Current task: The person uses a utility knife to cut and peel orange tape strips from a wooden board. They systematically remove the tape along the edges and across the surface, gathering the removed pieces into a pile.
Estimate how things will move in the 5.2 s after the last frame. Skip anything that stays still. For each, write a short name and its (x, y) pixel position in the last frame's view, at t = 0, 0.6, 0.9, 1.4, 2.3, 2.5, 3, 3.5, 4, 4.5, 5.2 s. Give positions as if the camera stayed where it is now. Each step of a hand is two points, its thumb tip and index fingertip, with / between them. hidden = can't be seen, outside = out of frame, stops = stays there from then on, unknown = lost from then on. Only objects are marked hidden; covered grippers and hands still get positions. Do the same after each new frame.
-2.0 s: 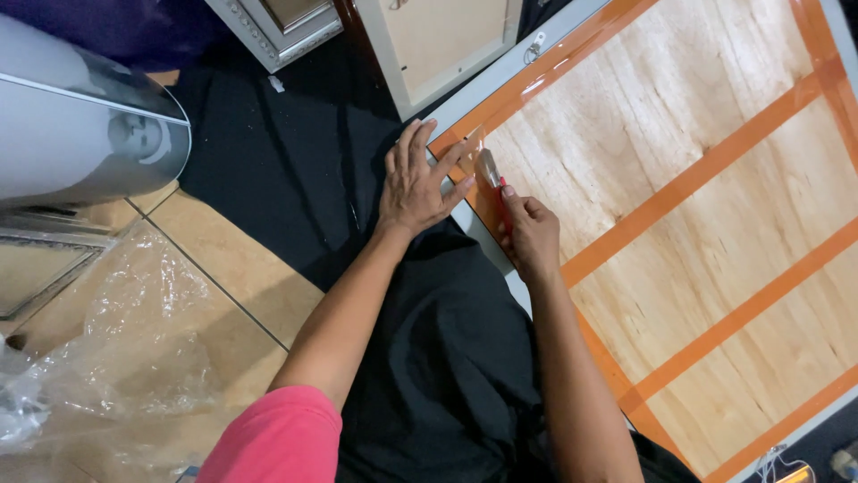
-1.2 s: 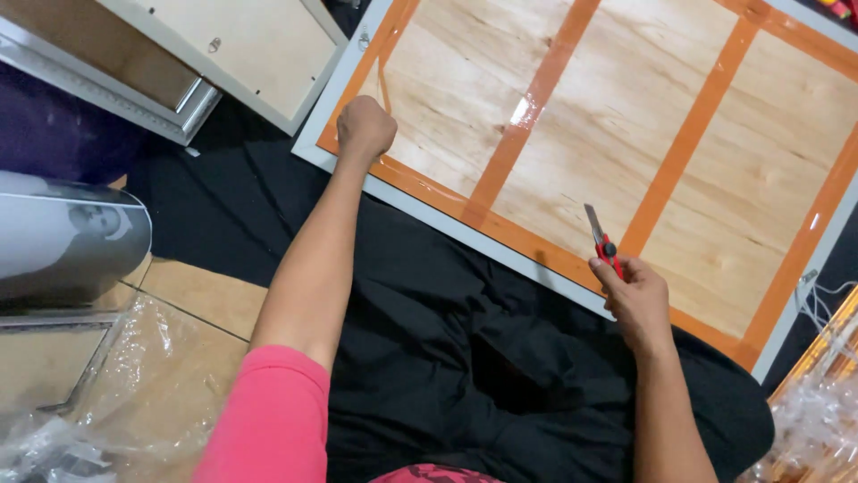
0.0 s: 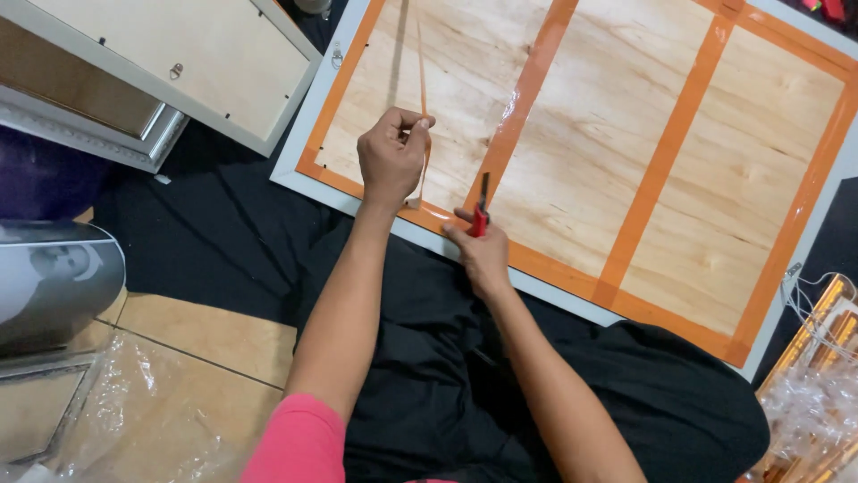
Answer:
red utility knife: (480, 217) (461, 195) (494, 197) (538, 187) (549, 212) (558, 241) (606, 230) (608, 242) (697, 322) (729, 324) (596, 216)
orange tape strips: (425, 121) (410, 117) (409, 116) (422, 131) (463, 153) (456, 167) (475, 173) (559, 192) (542, 184) (548, 201) (577, 183)
left hand: (420, 121)/(423, 125) (398, 95)/(402, 99) (403, 101)/(406, 115) (407, 100)/(405, 122) (509, 190)/(496, 201) (514, 184)/(497, 199) (531, 178)/(512, 191) (595, 239)/(564, 226) (587, 209)/(557, 224) (588, 220)/(563, 230) (596, 243)/(585, 217)
right hand: (445, 226)/(458, 213) (441, 200)/(445, 208) (462, 193)/(469, 201) (499, 186)/(500, 191) (524, 224)/(534, 192) (530, 251)/(543, 238) (602, 223)/(604, 227) (600, 237)/(598, 240) (673, 329)/(687, 322) (719, 315)/(719, 314) (603, 214)/(606, 209)

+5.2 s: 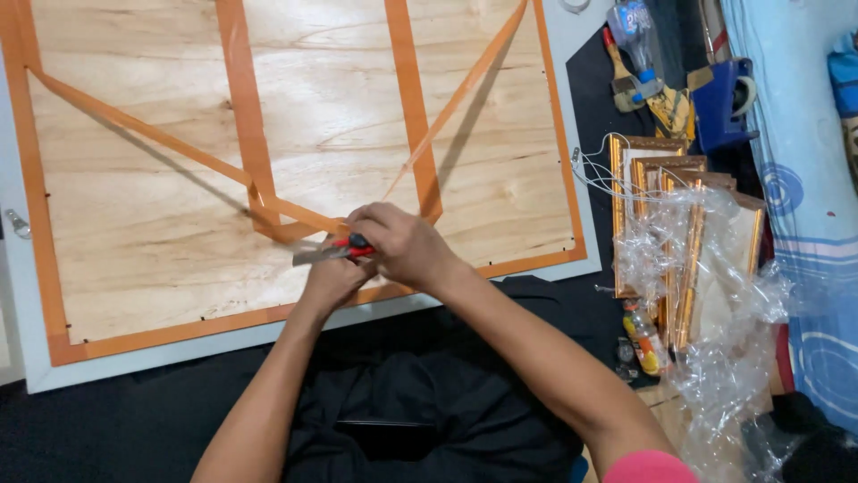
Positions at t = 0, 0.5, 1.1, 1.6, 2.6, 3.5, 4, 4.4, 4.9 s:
red utility knife: (349, 248) (398, 214) (400, 113) (264, 274) (424, 208) (335, 277) (363, 235) (333, 225) (299, 200)
orange tape strips: (322, 224) (212, 219) (267, 278) (245, 227) (171, 245) (318, 219) (183, 226) outside (210, 220)
left hand: (384, 258)/(367, 236) (159, 196)/(195, 232) (285, 309)/(289, 300) (228, 211)/(253, 224) (131, 230)/(143, 236) (301, 201)/(338, 217) (170, 245)/(176, 247) outside (176, 294)/(185, 284)
right hand: (355, 242)/(352, 237) (375, 199)/(365, 182) (388, 82)/(394, 83) (244, 287)/(236, 294) (411, 234)/(425, 216) (315, 276)/(309, 276) (329, 259)/(336, 260) (296, 247)/(310, 220) (286, 217)/(291, 218)

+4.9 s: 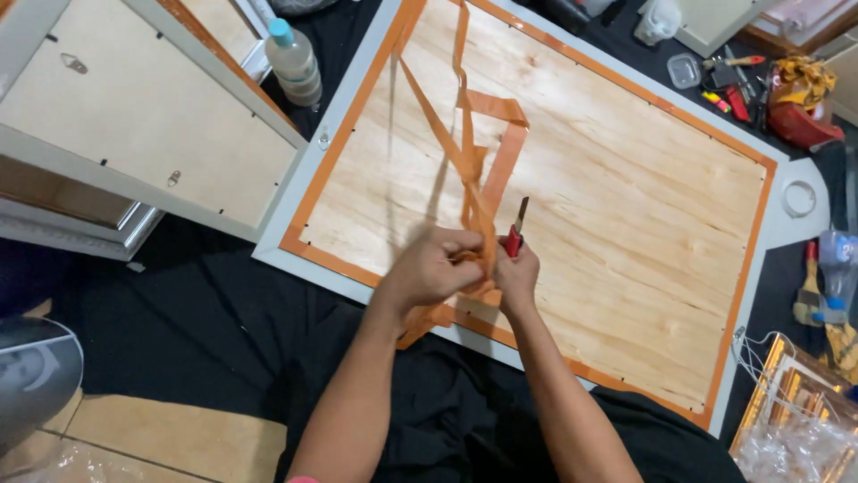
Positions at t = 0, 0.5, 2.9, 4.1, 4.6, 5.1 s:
red utility knife: (515, 237) (573, 198) hidden (577, 291) (588, 277) (591, 282)
orange tape strips: (476, 221) (445, 201) (590, 331) (563, 277) (474, 242) (537, 249)
left hand: (475, 272)/(487, 269) (442, 237)/(439, 231) (562, 343)/(560, 343) (594, 320)/(589, 232) (477, 225)/(466, 224) (539, 258)/(515, 199)
right hand: (497, 244)/(497, 246) (547, 190)/(549, 190) unknown

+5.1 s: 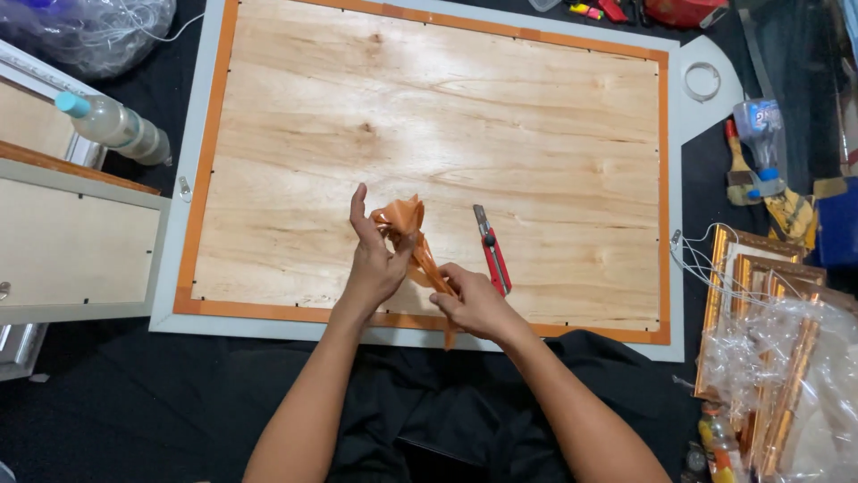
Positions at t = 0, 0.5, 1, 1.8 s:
orange tape strips: (406, 233) (440, 239) (438, 259) (419, 257)
left hand: (407, 243)/(359, 193) (433, 246)/(438, 245) (432, 258)/(423, 269) (416, 231)/(424, 243)
right hand: (433, 297)/(431, 277) (462, 263)/(451, 250) (432, 274)/(449, 253) (461, 255)/(459, 229)

